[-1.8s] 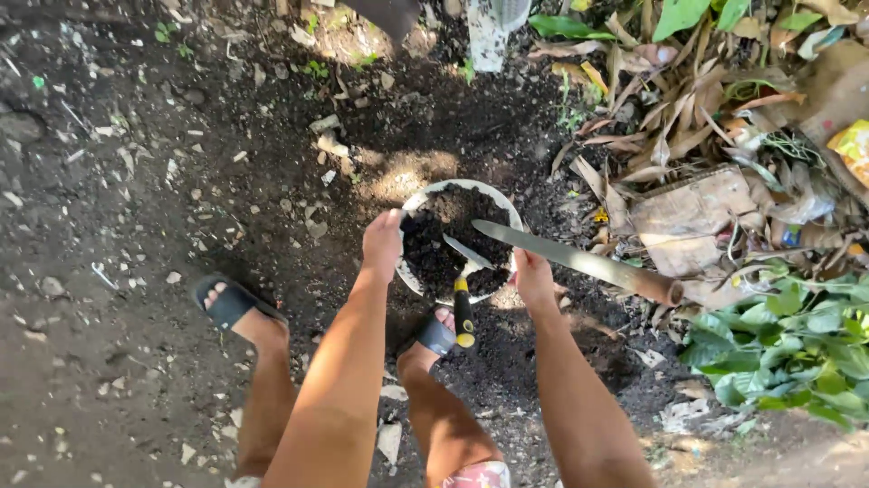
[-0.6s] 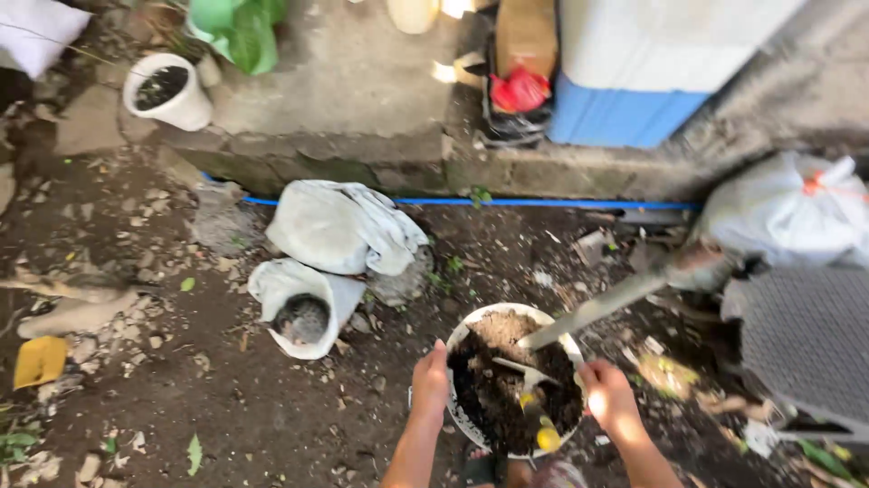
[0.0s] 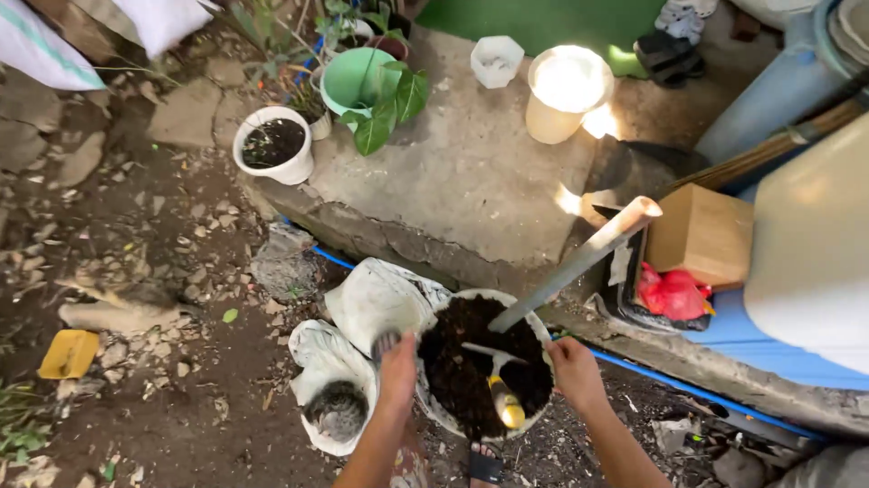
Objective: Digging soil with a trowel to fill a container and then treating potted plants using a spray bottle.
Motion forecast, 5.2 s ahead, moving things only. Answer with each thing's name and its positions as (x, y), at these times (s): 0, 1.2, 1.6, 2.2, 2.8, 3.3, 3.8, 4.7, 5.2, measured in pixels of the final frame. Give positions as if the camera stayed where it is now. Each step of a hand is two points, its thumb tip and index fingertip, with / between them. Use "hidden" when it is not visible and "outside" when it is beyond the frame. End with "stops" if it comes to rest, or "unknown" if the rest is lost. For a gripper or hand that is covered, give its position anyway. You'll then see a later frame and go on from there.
white bucket of soil: (483, 366) (524, 215) (527, 191) stops
long machete with brown handle: (576, 264) (627, 221) (625, 199) (660, 102) (667, 230) (675, 223) (677, 231) hidden hidden
trowel with black and yellow handle: (497, 382) (527, 218) (532, 191) (532, 191) (532, 191) (532, 191) (532, 191) hidden hidden
left hand: (409, 336)/(420, 345) (485, 186)/(485, 202) (486, 173)/(485, 188) (460, 173)/(458, 166) (493, 175)/(491, 167) (504, 179)/(501, 172) (506, 173)/(496, 177) (338, 97)/(338, 96) (307, 88)/(339, 92)
right hand: (548, 343)/(550, 355) (577, 236)/(577, 242) (578, 208)/(585, 209) (635, 72)/(649, 66) (679, 210)/(679, 216) (679, 209)/(671, 223) (680, 233)/(670, 244) (369, 58)/(328, 69) (375, 135)/(382, 129)

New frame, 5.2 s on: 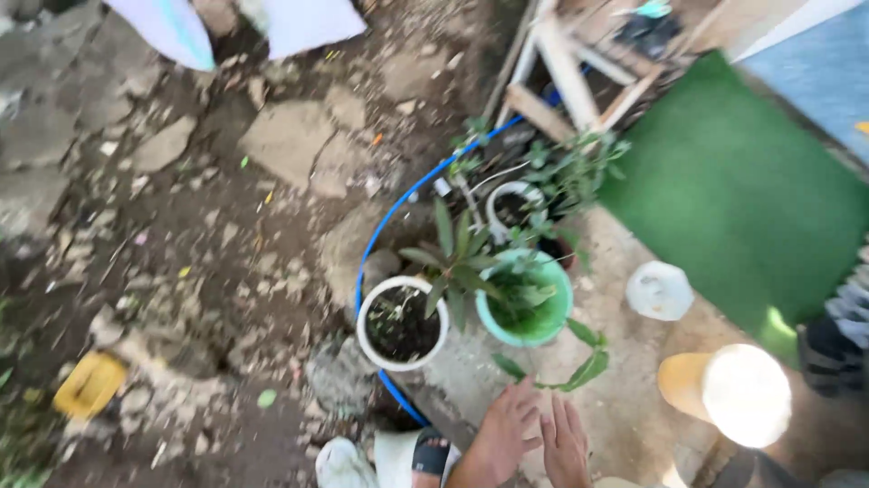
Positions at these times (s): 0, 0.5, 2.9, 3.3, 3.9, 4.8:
left hand: (509, 386)/(532, 381) (537, 380)/(524, 348) outside outside outside outside
right hand: (541, 417)/(545, 398) (528, 384)/(528, 347) outside outside outside outside

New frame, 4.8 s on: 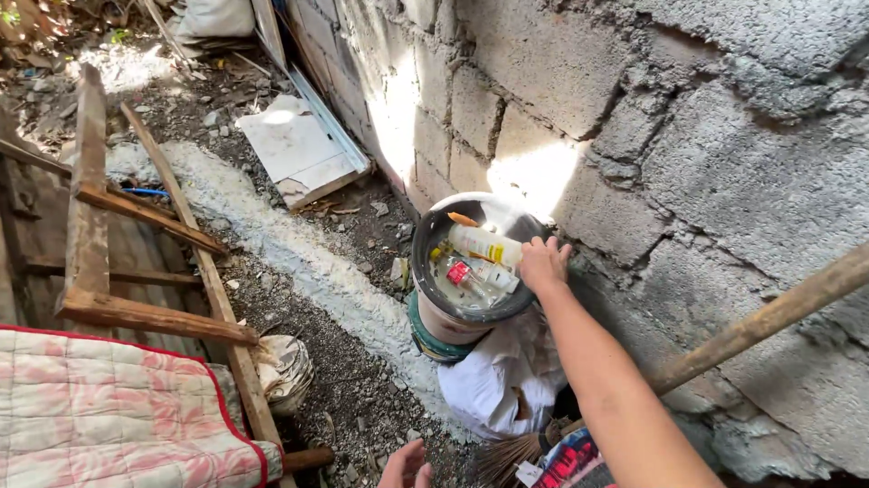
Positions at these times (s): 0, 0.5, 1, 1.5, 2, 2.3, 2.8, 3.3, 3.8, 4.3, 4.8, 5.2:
white spray bottle with yellow trigger: (489, 247) (553, 319) outside hidden hidden hidden hidden hidden hidden hidden hidden hidden
left hand: (427, 463)/(415, 442) (506, 432)/(497, 390) outside unknown
right hand: (518, 266)/(526, 255) (591, 336)/(600, 322) outside unknown

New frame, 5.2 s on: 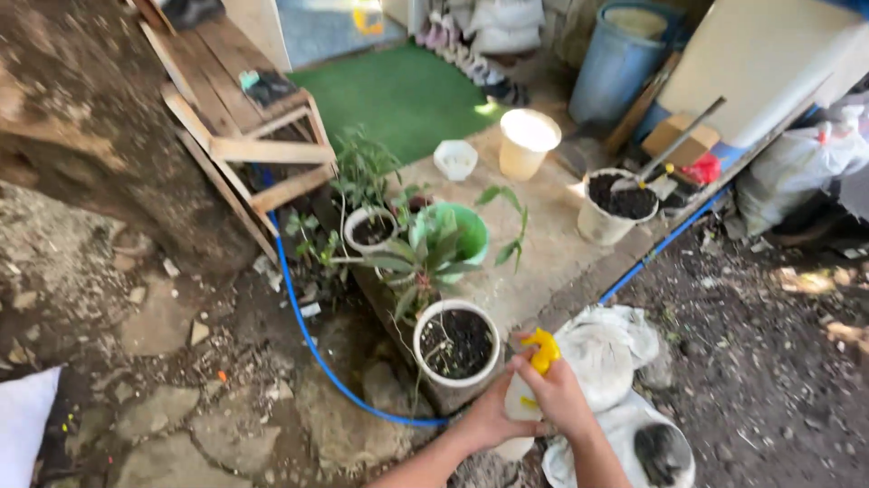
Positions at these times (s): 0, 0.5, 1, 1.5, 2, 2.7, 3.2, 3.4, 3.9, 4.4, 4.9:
white spray bottle with yellow trigger: (531, 380) (540, 394) (519, 398) (522, 396) (520, 399) (606, 419) (612, 432) (615, 446) (474, 444) (469, 465) (484, 420)
left hand: (546, 431)/(531, 357) (564, 429)/(551, 402) (508, 425)/(481, 414) (510, 408)/(488, 400) (505, 410)/(488, 401) (501, 427)/(494, 413) (501, 427)/(494, 411) (491, 434)/(483, 418) (448, 432)/(442, 421) (467, 473)/(460, 452) (467, 435)/(468, 426)
right hand: (518, 366)/(518, 342) (523, 392)/(516, 353) (488, 381)/(487, 368) (496, 380)/(493, 368) (492, 382)/(495, 372) (680, 373)/(662, 398) (669, 379)/(665, 399) (666, 413)/(646, 416) (476, 464)/(455, 439) outside/(448, 464) (458, 417)/(452, 390)

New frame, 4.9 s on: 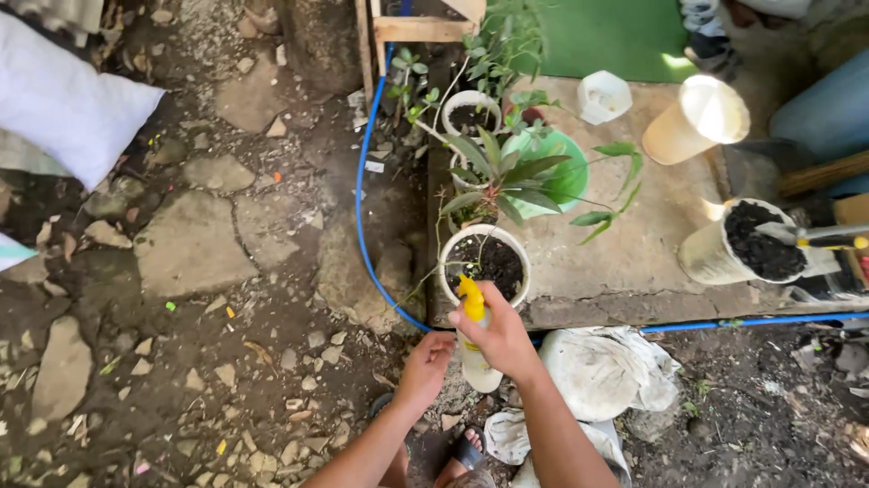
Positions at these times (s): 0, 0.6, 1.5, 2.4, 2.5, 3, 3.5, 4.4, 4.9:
white spray bottle with yellow trigger: (477, 339) (473, 358) (495, 343) (514, 295) (518, 285) (513, 300) (519, 328) (518, 343) (514, 345)
left hand: (448, 348)/(454, 340) (448, 349)/(454, 340) (480, 347)/(478, 337) (529, 316)/(501, 286) (532, 305)/(505, 276) (531, 317)/(502, 290) (536, 338)/(507, 313) (452, 276)/(451, 277) (452, 282)/(454, 273)
right hand: (453, 319)/(463, 293) (450, 349)/(457, 320) (474, 315)/(479, 303) (505, 281)/(509, 268) (509, 271)/(511, 260) (502, 280)/(505, 277) (508, 299)/(511, 300) (505, 311)/(509, 309) (502, 319)/(504, 314)

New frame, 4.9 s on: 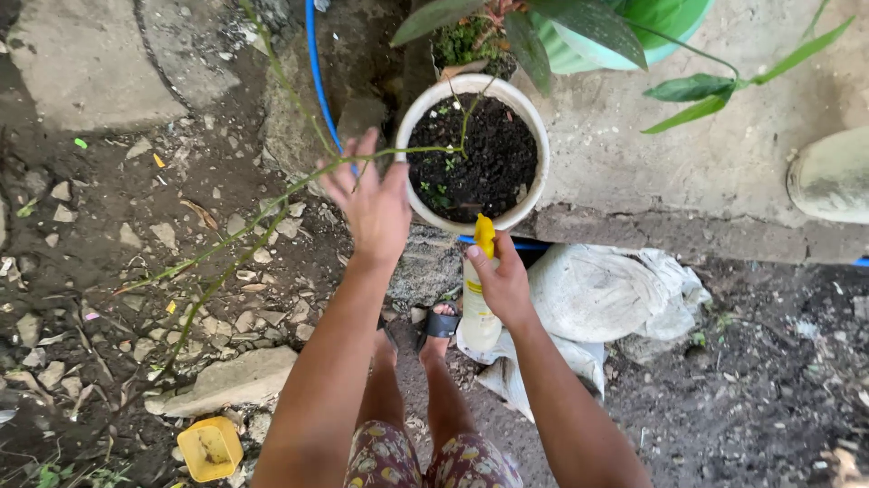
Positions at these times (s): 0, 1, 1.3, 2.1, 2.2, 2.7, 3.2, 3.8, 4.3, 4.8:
white spray bottle with yellow trigger: (479, 289) (503, 279) (495, 282) (465, 265) (470, 263) (475, 274) stops
left hand: (400, 179)/(404, 166) (437, 233)/(430, 229) (450, 206)/(449, 202) (423, 199)/(413, 185) (432, 196)/(421, 181) (406, 196)/(396, 173) (437, 167)/(434, 164) (439, 190)/(437, 186) (409, 210)/(408, 195) (397, 217)/(396, 204)
right hand: (469, 250)/(478, 237) (500, 231)/(503, 231) (495, 237)/(500, 236) (460, 216)/(466, 216) (467, 214)/(471, 214) (477, 232)/(481, 219) (479, 233)/(483, 220) (471, 234)/(480, 218) stops

